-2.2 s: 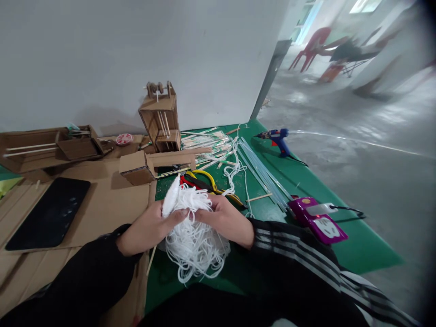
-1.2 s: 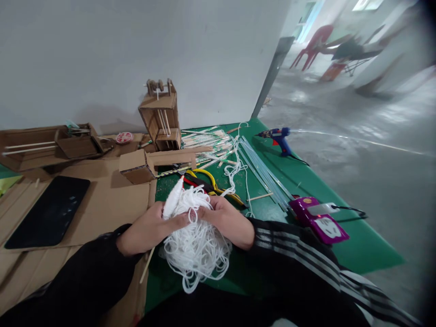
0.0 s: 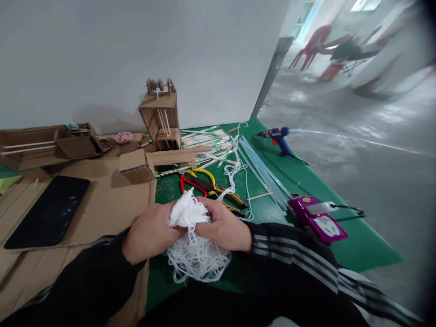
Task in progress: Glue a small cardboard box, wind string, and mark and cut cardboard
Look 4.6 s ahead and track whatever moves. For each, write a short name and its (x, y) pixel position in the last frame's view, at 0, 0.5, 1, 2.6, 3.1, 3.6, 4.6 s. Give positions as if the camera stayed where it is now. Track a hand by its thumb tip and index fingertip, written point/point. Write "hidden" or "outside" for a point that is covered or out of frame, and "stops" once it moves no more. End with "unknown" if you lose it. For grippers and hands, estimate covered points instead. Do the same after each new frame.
tangled bundle of white string: (196, 238) (192, 234) (192, 228) (188, 220) (188, 219) (187, 219) (190, 227)
wooden stick wound with white string: (177, 211) (163, 198) (164, 199) hidden (166, 198) (165, 198) (175, 211)
left hand: (184, 221)/(188, 215) (183, 207)/(185, 201) (186, 206)/(188, 201) unknown
right hand: (194, 228)/(182, 215) (195, 220)/(190, 209) (196, 220)/(198, 183) (196, 227)/(190, 225) (192, 221)/(189, 221) (193, 220)/(187, 213) (185, 232)/(190, 232)

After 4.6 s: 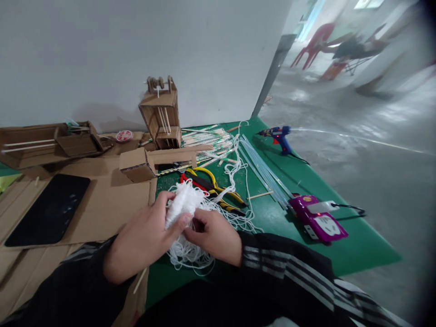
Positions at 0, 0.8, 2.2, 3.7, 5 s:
tangled bundle of white string: (190, 225) (185, 235) (192, 234) stops
wooden stick wound with white string: (175, 210) (164, 173) (187, 188) (172, 197) (175, 197)
left hand: (186, 214)/(177, 198) (178, 157)/(176, 185) (205, 201)/(204, 195) (199, 207)/(199, 201) (192, 207)/(189, 197)
right hand: (185, 230)/(190, 231) (189, 241)/(180, 236) (217, 204)/(218, 213) (212, 204)/(210, 213) (211, 207)/(209, 213)

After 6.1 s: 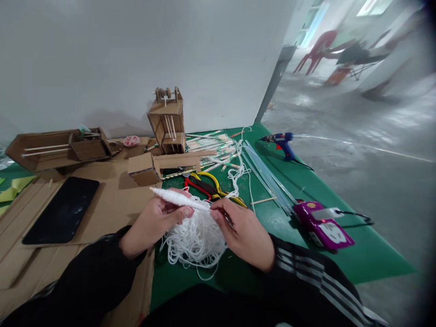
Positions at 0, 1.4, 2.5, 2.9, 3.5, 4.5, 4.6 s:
tangled bundle of white string: (196, 237) (196, 237) (199, 241) (197, 246) (193, 264) (199, 277) (197, 273)
wooden stick wound with white string: (183, 200) (183, 203) (196, 199) (193, 206) (188, 221) (196, 225) (198, 225)
left hand: (194, 209)/(190, 198) (195, 212)/(193, 202) (173, 227)/(193, 220) (177, 237)/(186, 240) (180, 257)/(187, 261) unknown
right hand: (213, 213)/(213, 213) (211, 214)/(207, 207) (201, 202)/(198, 214) (197, 208)/(195, 219) (192, 225)/(194, 237) (195, 253)/(202, 239) (192, 280)/(202, 239)

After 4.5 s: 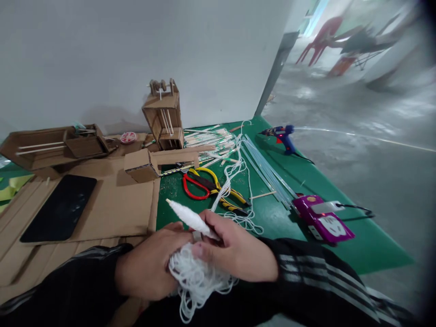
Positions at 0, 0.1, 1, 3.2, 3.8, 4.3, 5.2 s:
tangled bundle of white string: (196, 272) (195, 268) (203, 240) hidden (205, 242) (202, 239) (195, 238)
wooden stick wound with white string: (193, 221) (195, 221) (209, 206) (197, 184) (191, 192) (202, 178) (198, 199)
right hand: (191, 249)/(199, 235) (189, 276)/(199, 235) (212, 235)/(203, 228) (192, 202)/(200, 199) (189, 211)/(194, 206) (207, 198)/(199, 191) (208, 239)/(204, 234)

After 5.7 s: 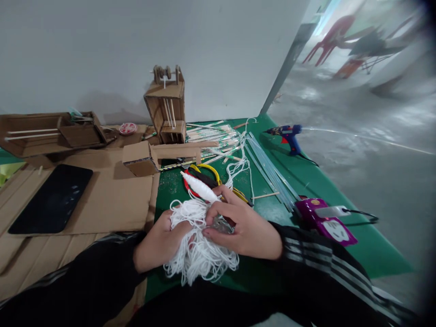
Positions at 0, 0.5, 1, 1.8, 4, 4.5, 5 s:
tangled bundle of white string: (198, 243) (196, 244) (196, 243) (197, 240) (201, 238) (191, 238) (205, 253)
wooden stick wound with white string: (203, 191) (201, 191) (199, 197) (202, 191) (216, 176) (204, 210) (185, 261)
right hand: (207, 231)/(208, 225) (207, 240)/(208, 225) (211, 234)/(203, 228) (211, 230)/(210, 224) (224, 193)/(216, 171) (217, 209)/(201, 207) (208, 239)/(208, 242)

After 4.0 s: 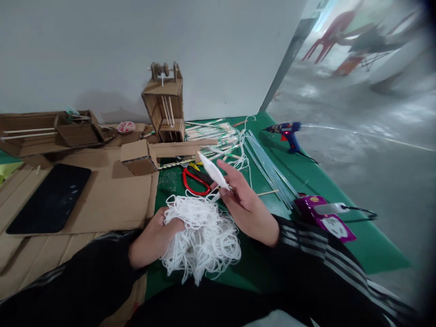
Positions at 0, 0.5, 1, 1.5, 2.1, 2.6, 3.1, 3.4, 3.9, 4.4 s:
tangled bundle of white string: (200, 236) (190, 236) (204, 251) (209, 227) (211, 222) (212, 221) (211, 222) (208, 223) (207, 222) (203, 217)
wooden stick wound with white string: (215, 174) (203, 208) (185, 259) (188, 219) (171, 206) (128, 177) (173, 228) (182, 225) (177, 221) (177, 225)
left hand: (187, 220)/(195, 215) (189, 228)/(179, 244) (193, 221)/(200, 216) (180, 224)/(182, 210) (173, 208)/(183, 199) (149, 182)/(151, 187) (195, 224)/(197, 222) (203, 231)/(199, 215) (195, 221)/(190, 223) (193, 225)/(191, 224)
right hand: (223, 191)/(215, 169) (216, 207)/(201, 205) (207, 237)/(207, 240) (214, 231)/(199, 219) (209, 205)/(206, 202) (208, 199)/(207, 197) (210, 197)/(205, 199) (207, 218)/(196, 200) (209, 207)/(199, 192) (210, 225)/(198, 224)

